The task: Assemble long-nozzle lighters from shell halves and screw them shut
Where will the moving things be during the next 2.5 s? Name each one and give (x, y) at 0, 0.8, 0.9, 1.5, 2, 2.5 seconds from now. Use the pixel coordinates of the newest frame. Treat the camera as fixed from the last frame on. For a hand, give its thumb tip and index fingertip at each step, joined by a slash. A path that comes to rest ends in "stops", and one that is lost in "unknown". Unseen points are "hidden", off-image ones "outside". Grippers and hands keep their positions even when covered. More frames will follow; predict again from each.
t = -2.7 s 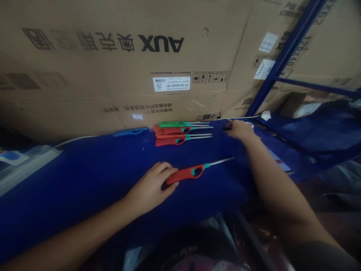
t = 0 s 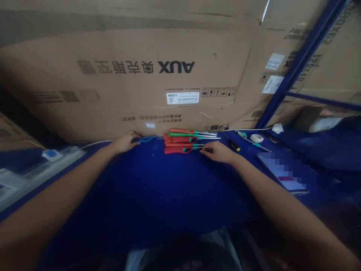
blue lighter shell: (144, 140) (184, 169) (186, 170) (185, 167) (184, 164) (187, 163)
left hand: (141, 143)/(141, 141) (179, 173)/(183, 168) (182, 176)/(186, 172) (179, 175)/(182, 167) (179, 174)/(180, 165) (178, 171)/(179, 162)
right hand: (202, 152)/(204, 156) (187, 176)/(185, 167) (189, 180)/(188, 172) (199, 178)/(195, 166) (196, 162)/(195, 163) (204, 158)/(204, 158)

